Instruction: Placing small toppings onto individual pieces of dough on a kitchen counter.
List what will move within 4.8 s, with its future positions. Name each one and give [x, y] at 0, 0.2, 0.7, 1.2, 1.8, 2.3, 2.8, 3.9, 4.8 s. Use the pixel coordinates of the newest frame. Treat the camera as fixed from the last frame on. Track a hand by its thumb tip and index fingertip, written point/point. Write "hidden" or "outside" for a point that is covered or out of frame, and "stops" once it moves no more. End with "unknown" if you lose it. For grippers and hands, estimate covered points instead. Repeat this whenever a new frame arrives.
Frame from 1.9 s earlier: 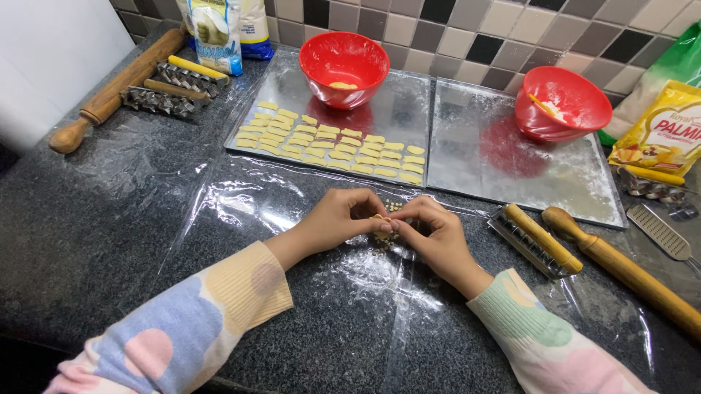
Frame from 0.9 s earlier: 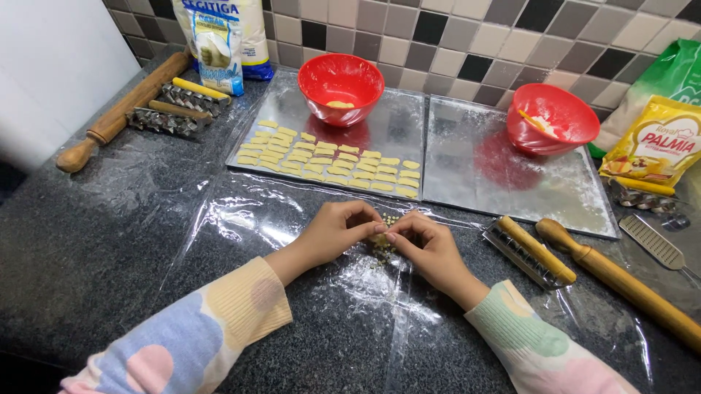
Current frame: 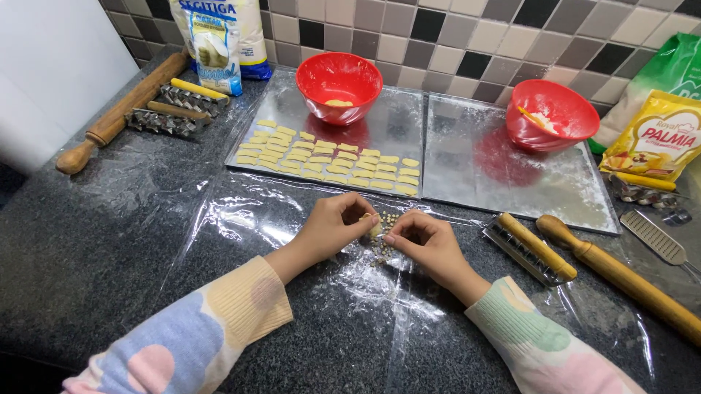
left hand: [374, 222]/[372, 215] [373, 221]/[371, 215] [371, 218]/[371, 212] [372, 220]/[371, 214] [373, 220]/[372, 213] [383, 235]/[382, 225] [380, 235]/[380, 227] [371, 223]/[370, 214] [383, 230]/[381, 219]
right hand: [385, 241]/[389, 237] [385, 236]/[387, 237] [381, 245]/[385, 246] [372, 258]/[370, 259] [384, 246]/[378, 244] [390, 232]/[389, 227] [390, 236]/[389, 236] [374, 255]/[371, 252] [393, 231]/[389, 223]

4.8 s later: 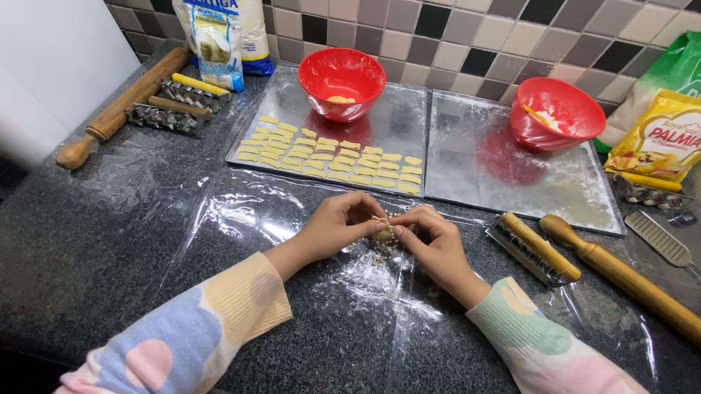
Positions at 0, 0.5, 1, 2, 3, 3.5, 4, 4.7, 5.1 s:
small piece of yellow dough: [382, 227] [382, 230] [384, 228] [373, 232] [356, 207] [358, 207] [359, 208] [373, 219] [371, 229]
left hand: [384, 229]/[383, 217] [381, 230]/[393, 216] [380, 231]/[390, 212] [382, 238]/[380, 234] [369, 210]/[369, 207] [369, 211]/[370, 206] [370, 211]/[371, 206] [382, 227]/[383, 217] [383, 236]/[383, 229]
right hand: [395, 229]/[390, 221] [390, 231]/[390, 227] [394, 228]/[394, 225] [388, 237]/[390, 239] [385, 240]/[378, 234] [376, 251]/[372, 250] [390, 255]/[371, 250] [389, 232]/[388, 228] [388, 234]/[389, 234]

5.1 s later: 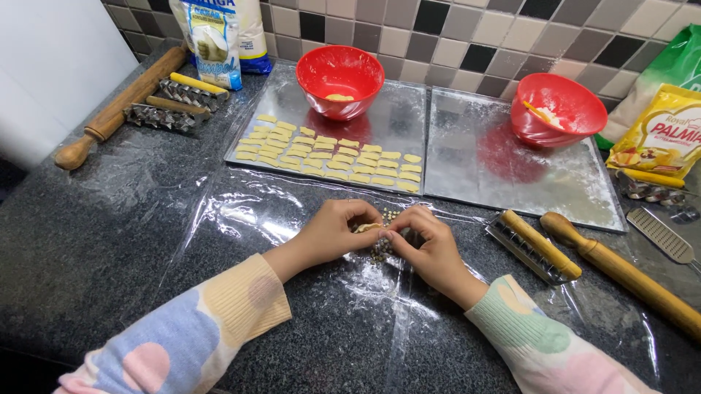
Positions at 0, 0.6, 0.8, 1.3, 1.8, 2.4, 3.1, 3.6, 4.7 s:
small piece of yellow dough: [369, 228] [359, 214] [358, 213] [360, 213] [361, 213] [373, 220] [364, 218] [362, 216] [359, 210]
left hand: [381, 234]/[381, 227] [371, 220]/[370, 215] [370, 218]/[370, 212] [370, 218]/[371, 212] [374, 219]/[374, 211] [382, 230]/[382, 219] [373, 222]/[373, 217] [372, 222]/[372, 218] [369, 218]/[369, 211]
right hand: [386, 232]/[387, 232] [384, 235]/[388, 235] [388, 230]/[388, 236] [370, 257]/[361, 251] [384, 242]/[376, 236] [388, 229]/[386, 225] [386, 237]/[388, 232] [391, 228]/[393, 237] [369, 256]/[366, 256]

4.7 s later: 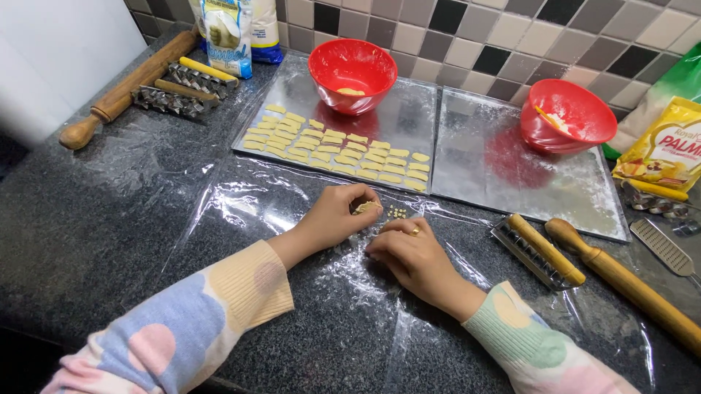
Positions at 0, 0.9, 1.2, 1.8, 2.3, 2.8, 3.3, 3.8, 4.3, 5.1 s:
small piece of yellow dough: [367, 206] [367, 207] [368, 207] [369, 208] [371, 200] [378, 217] [411, 216] [408, 214] [391, 209] [349, 167]
left hand: [376, 214]/[377, 207] [378, 214]/[378, 207] [379, 213]/[379, 207] [379, 214]/[379, 207] [382, 213]/[380, 199] [386, 227]/[385, 216] [422, 226]/[420, 212] [420, 223]/[421, 213] [406, 222]/[405, 215] [364, 167]/[364, 165]
right hand: [375, 252]/[372, 252] [389, 251]/[379, 249] [386, 252]/[375, 248] [391, 245]/[378, 240] [406, 233]/[394, 226] [421, 235]/[413, 229] [426, 226]/[426, 217] [426, 223]/[427, 219] [430, 219]/[423, 219] [431, 216]/[426, 227]

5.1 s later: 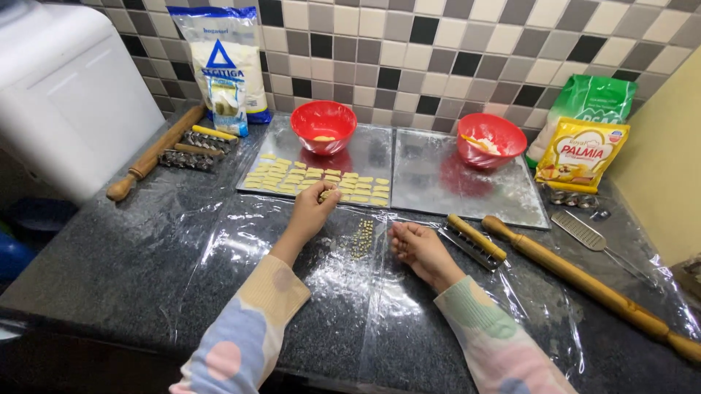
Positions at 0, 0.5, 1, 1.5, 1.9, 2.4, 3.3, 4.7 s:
small piece of yellow dough: [326, 195] [325, 193] [331, 192] [331, 189] [328, 190] [329, 190] [346, 196] [336, 198]
left hand: [338, 194]/[338, 193] [336, 194]/[336, 193] [343, 191]/[341, 188] [341, 187]/[340, 184] [340, 187]/[339, 185] [340, 190]/[340, 186] [353, 195]/[355, 192] [345, 199]/[346, 196]
right hand: [392, 225]/[390, 234] [392, 226]/[391, 232] [359, 228]/[361, 229] [343, 239]/[345, 234] [352, 240]/[335, 236] [361, 238]/[348, 239] [370, 209]/[365, 200] [369, 206]/[364, 209]

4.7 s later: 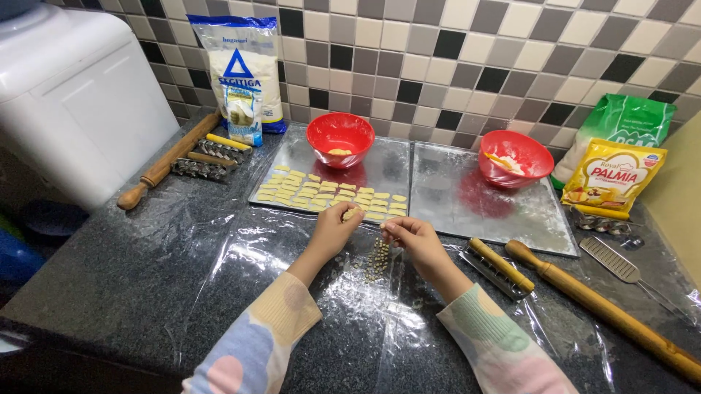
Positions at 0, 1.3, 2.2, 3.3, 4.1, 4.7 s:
small piece of yellow dough: [350, 213] [356, 215] [365, 230] [344, 214] [349, 217] [350, 220]
left hand: [360, 215]/[361, 212] [365, 218]/[366, 212] [375, 238]/[374, 231] [353, 219]/[350, 212] [356, 222]/[354, 216] [356, 224]/[354, 217]
right hand: [385, 225]/[380, 227] [379, 235]/[375, 229] [380, 234]/[379, 231] [385, 233]/[381, 233] [366, 257]/[367, 253] [367, 258]/[365, 260]

